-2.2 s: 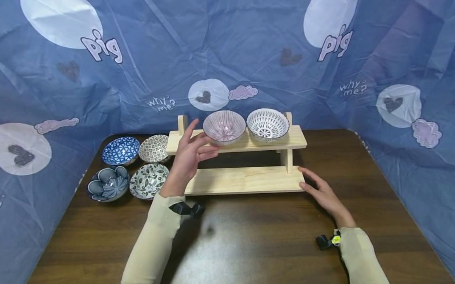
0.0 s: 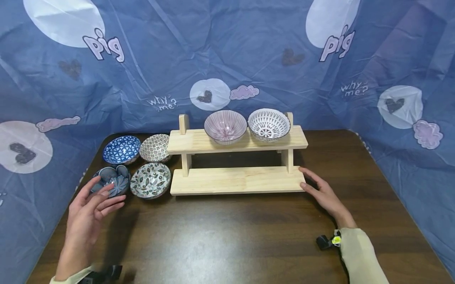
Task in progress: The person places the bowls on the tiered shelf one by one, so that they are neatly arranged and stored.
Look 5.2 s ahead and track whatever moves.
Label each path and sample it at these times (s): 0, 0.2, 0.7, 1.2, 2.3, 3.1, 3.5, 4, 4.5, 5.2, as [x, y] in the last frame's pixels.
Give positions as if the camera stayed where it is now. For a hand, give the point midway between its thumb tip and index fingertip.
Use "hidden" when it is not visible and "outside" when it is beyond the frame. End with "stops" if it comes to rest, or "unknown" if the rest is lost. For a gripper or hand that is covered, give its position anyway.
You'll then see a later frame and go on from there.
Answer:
dark blue-gray bowl with petal pattern: [110, 182] [110, 182] [110, 182] [110, 182] [109, 182] [107, 183] [104, 184] [105, 179] [113, 170] [130, 159]
left hand: [109, 181] [96, 184] [86, 189] [90, 187] [101, 183] [98, 184] [96, 185] [95, 181] [101, 173] [117, 160]

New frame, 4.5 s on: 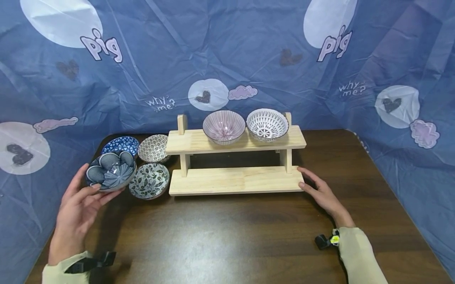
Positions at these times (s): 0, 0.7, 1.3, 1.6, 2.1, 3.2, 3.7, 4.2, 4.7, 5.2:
dark blue-gray bowl with petal pattern: [112, 171] [129, 160] [143, 151] [153, 145] [164, 140] [176, 133] stops
left hand: [99, 174] [116, 161] [131, 151] [140, 145] [152, 140] [163, 133] [162, 131] [156, 133] [142, 143] [120, 158]

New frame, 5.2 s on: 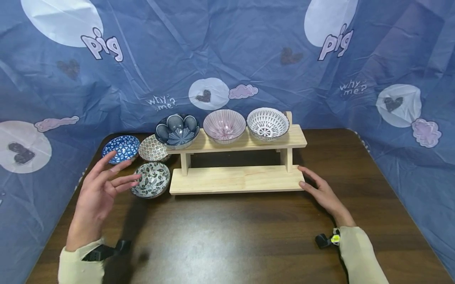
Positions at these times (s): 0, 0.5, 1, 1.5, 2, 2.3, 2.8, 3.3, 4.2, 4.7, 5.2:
left hand: [121, 157] [113, 172] [115, 178] [126, 180] [130, 179] [132, 178] [136, 178] [139, 178] [135, 179] [129, 179] [130, 178]

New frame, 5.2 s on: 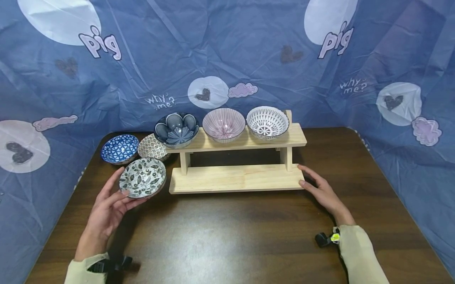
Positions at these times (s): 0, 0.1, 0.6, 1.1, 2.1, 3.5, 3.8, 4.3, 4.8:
white bowl with green leaf pattern: [143, 178] [144, 178] [157, 180] [173, 179] [201, 177] [242, 177] [249, 175] [257, 172] [262, 171]
left hand: [129, 178] [131, 177] [143, 177] [158, 176] [185, 173] [224, 172] [230, 170] [239, 168] [244, 167]

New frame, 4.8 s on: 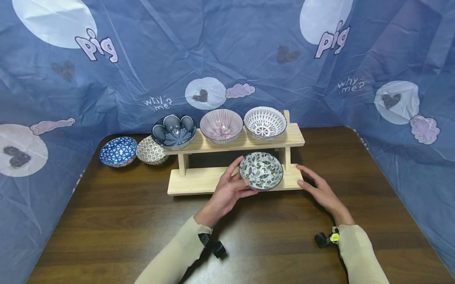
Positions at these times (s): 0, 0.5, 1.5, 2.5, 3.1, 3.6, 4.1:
left hand: [243, 167] [245, 167] [241, 166] [206, 176] [164, 177] [124, 175] [110, 175]

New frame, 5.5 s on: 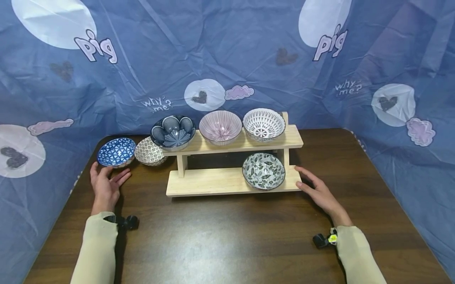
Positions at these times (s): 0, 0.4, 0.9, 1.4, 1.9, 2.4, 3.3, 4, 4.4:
blue bowl with white triangle pattern: [117, 152] [117, 152] [116, 153] [115, 154] [111, 158] [105, 165] [111, 170] [126, 177] [137, 179]
left hand: [108, 161] [110, 158] [109, 158] [110, 157] [106, 162] [99, 169] [100, 174] [114, 178] [125, 179]

